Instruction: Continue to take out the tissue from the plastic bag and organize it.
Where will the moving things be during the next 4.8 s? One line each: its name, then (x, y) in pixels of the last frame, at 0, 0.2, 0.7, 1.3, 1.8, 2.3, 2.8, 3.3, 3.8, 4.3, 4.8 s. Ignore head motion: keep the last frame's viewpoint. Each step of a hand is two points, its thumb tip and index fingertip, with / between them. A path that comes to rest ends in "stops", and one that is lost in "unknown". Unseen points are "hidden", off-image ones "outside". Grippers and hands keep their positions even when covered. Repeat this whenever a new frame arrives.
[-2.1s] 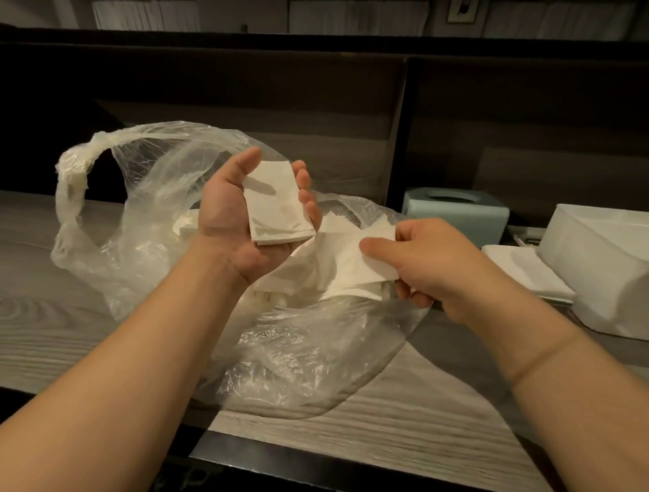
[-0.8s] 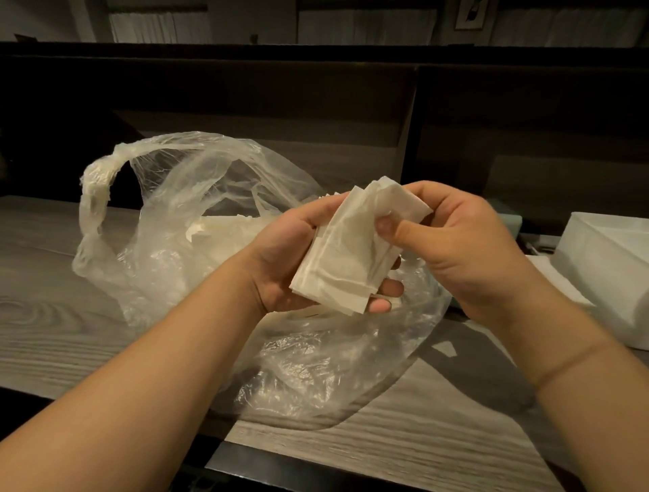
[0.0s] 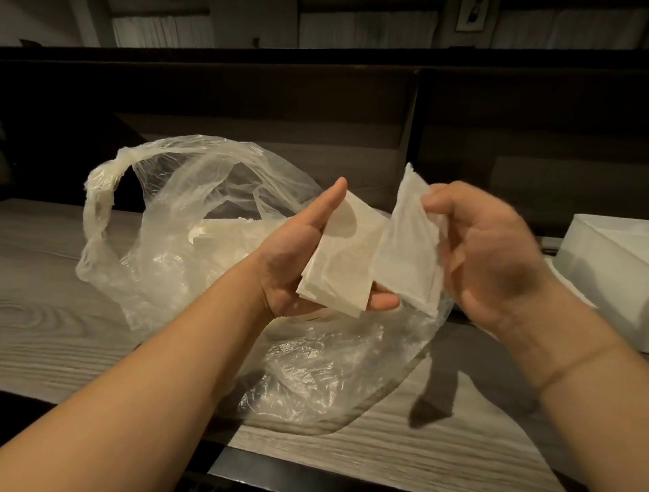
stack of white folded tissues: (343, 256) (351, 262) (348, 272) (347, 274) (345, 274) (342, 275) (341, 276) (343, 275) (342, 278) (339, 282) (346, 268)
white folded tissue: (411, 243) (358, 257) hidden hidden hidden hidden hidden hidden hidden hidden hidden
left hand: (355, 185)/(407, 239) (360, 181)/(416, 243) (383, 263)/(411, 256) (383, 264)/(409, 262) (377, 267)/(411, 262) (371, 267)/(409, 267) (367, 275)/(410, 270) (371, 273)/(407, 266) (371, 273)/(407, 272) (372, 280)/(408, 279) (358, 180)/(422, 239)
right hand: (413, 197)/(409, 219) (379, 216)/(370, 227) (369, 220)/(365, 207) (369, 224)/(375, 219) (368, 219)/(352, 194) (360, 231)/(361, 212) (367, 230)/(368, 225) (370, 216)/(368, 205) (368, 218)/(364, 214) (365, 225)/(361, 222) (368, 221)/(362, 206)

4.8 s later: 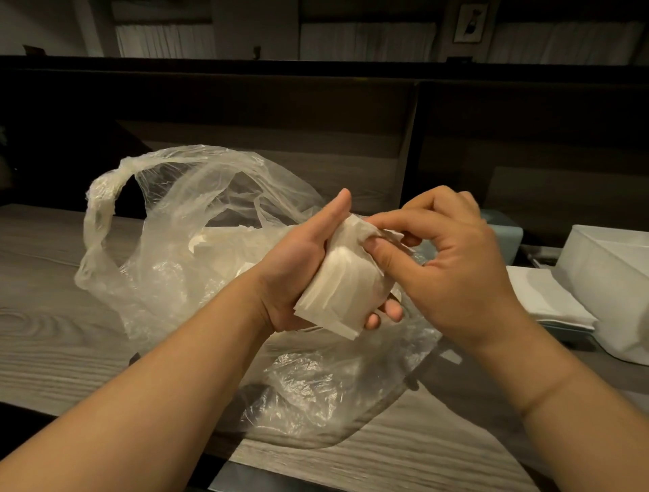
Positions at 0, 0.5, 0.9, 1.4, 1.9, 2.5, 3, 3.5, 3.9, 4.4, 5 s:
stack of white folded tissues: (347, 279) (344, 282) (338, 295) (338, 305) (336, 304) (336, 258) (349, 283) (344, 275) (309, 237) stops
left hand: (359, 192)/(423, 251) (372, 277)/(408, 271) (368, 291)/(403, 285) (355, 311)/(414, 304) (349, 310)/(401, 309) (362, 220)/(399, 249) (361, 201)/(418, 272) (377, 251)/(407, 273) (317, 197)/(347, 203) stops
right hand: (369, 233)/(364, 218) (368, 238)/(376, 225) (367, 254)/(362, 236) (373, 249)/(361, 256) (392, 239)/(371, 240) (458, 181)/(435, 189) (374, 229)/(373, 225) (394, 217)/(401, 193) (357, 276)/(350, 269) (350, 314)/(344, 267) (347, 286)/(386, 305)

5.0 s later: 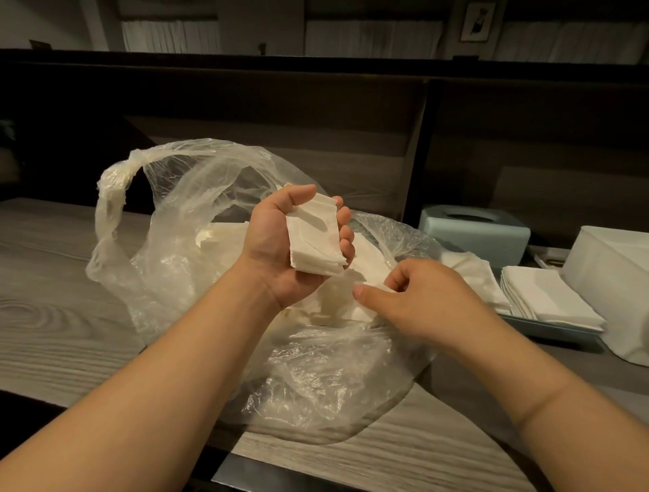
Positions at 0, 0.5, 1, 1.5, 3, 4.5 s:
stack of white folded tissues: (314, 234) (315, 237) (316, 238) (332, 245) (352, 247) (310, 233)
white folded tissue: (369, 294) (374, 282) (395, 266) (366, 263) (357, 247) hidden
left hand: (324, 194)/(351, 201) (326, 197)/(351, 202) (328, 200)/(350, 206) (367, 221)/(386, 229) (372, 224)/(401, 227) (318, 192)/(336, 205)
right hand: (354, 284)/(393, 303) (366, 262)/(378, 278) (396, 233)/(392, 247) (372, 238)/(370, 240) (372, 232)/(371, 242) (356, 283)/(346, 271)

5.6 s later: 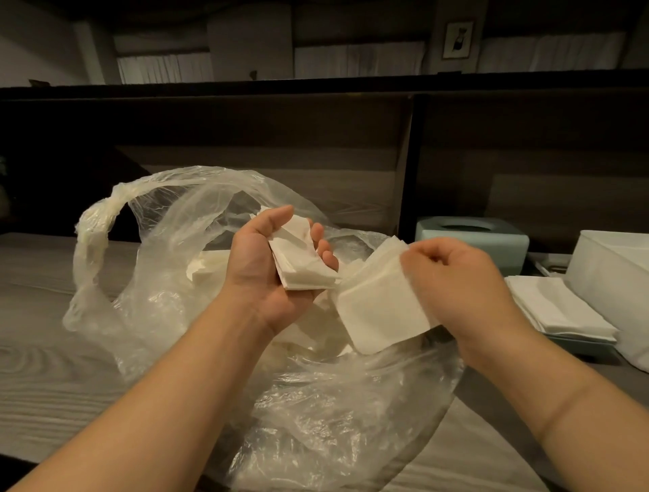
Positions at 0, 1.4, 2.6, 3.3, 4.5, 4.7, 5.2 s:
stack of white folded tissues: (298, 254) (330, 290) (345, 292) (331, 279) (337, 287) (331, 285) (349, 302)
few loose white tissues: (385, 299) (386, 301) (460, 466) (460, 466) (442, 341) (369, 297) (376, 292)
left hand: (304, 211)/(323, 223) (360, 229)/(399, 259) (381, 276)/(407, 282) (356, 247)/(378, 257) (365, 249)/(389, 270) (360, 226)/(399, 267) (360, 217)/(408, 270)
right hand: (405, 251)/(398, 250) (400, 239)/(377, 230) (377, 252)/(372, 233) (419, 398)/(450, 373) (421, 299)/(385, 265) (379, 266)/(368, 253) (374, 242)/(381, 239)

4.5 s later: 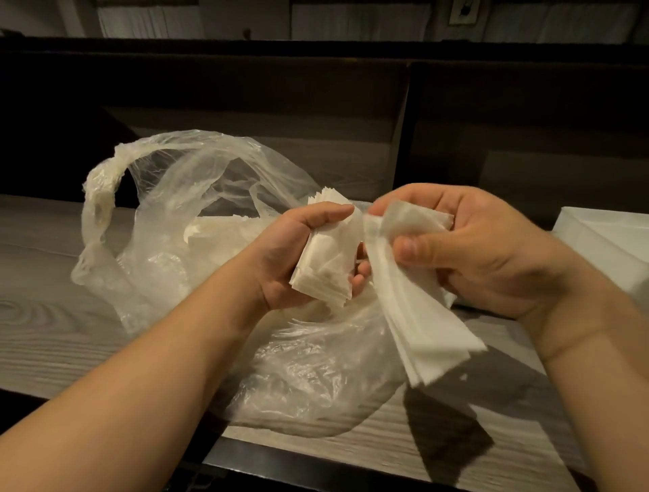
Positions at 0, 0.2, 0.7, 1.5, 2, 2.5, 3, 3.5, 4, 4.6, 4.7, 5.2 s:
stack of white folded tissues: (328, 252) (322, 250) (338, 266) (342, 269) (348, 272) (346, 260) (348, 268) (344, 271) (344, 269) (370, 253) (409, 233) (542, 329)
few loose white tissues: (418, 294) (357, 258) (364, 256) (363, 277) (361, 279) hidden hidden hidden hidden hidden hidden hidden
left hand: (356, 216)/(378, 237) (352, 194)/(387, 234) (352, 185)/(395, 237) (352, 192)/(387, 242) (359, 190)/(396, 245) (354, 192)/(395, 234) (342, 180)/(410, 248) (378, 207)/(417, 241) (388, 241)/(410, 255) (394, 217)/(427, 250) (376, 168)/(424, 238) (547, 325)/(537, 306)
right hand: (402, 258)/(372, 228) (367, 230)/(358, 219) (364, 210)/(371, 207) (364, 211)/(361, 219) (365, 207)/(372, 211) (368, 204)/(373, 205) (366, 217)/(365, 215) (368, 217)/(366, 212) (372, 213)/(371, 212) (376, 230)/(379, 211) (425, 203)/(427, 189) (552, 330)/(549, 302)

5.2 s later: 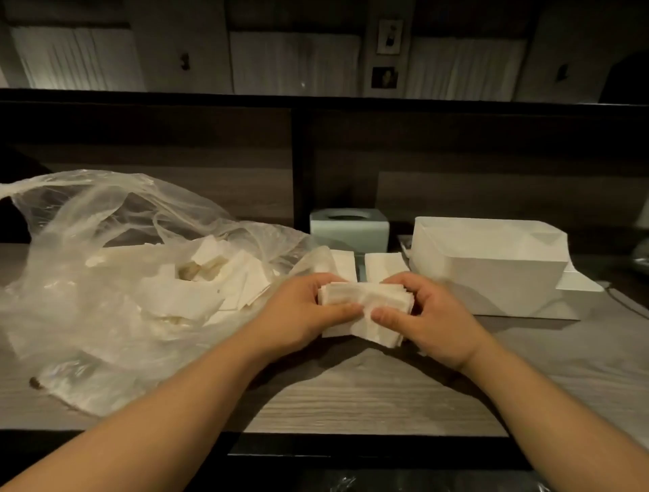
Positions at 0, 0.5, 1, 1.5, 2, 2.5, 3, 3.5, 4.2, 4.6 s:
stack of white folded tissues: (365, 309) (362, 313) (353, 312) (357, 317) (356, 317) (354, 321) (356, 323) (356, 326) (343, 316) (353, 321)
left hand: (364, 306)/(363, 293) (359, 330)/(359, 298) (355, 324)/(354, 289) (359, 328)/(359, 290) (359, 324)/(361, 305) (366, 325)/(370, 303) (363, 329)/(371, 308) (367, 326)/(363, 313) (355, 324)/(356, 303) (337, 328)/(352, 316)
right hand: (369, 309)/(373, 290) (370, 324)/(372, 298) (369, 318)/(368, 305) (368, 316)/(371, 281) (368, 287)/(355, 283) (341, 291)/(337, 287) (340, 296)/(337, 296) (350, 281)/(349, 283) (383, 288)/(366, 283) (356, 314)/(362, 312)

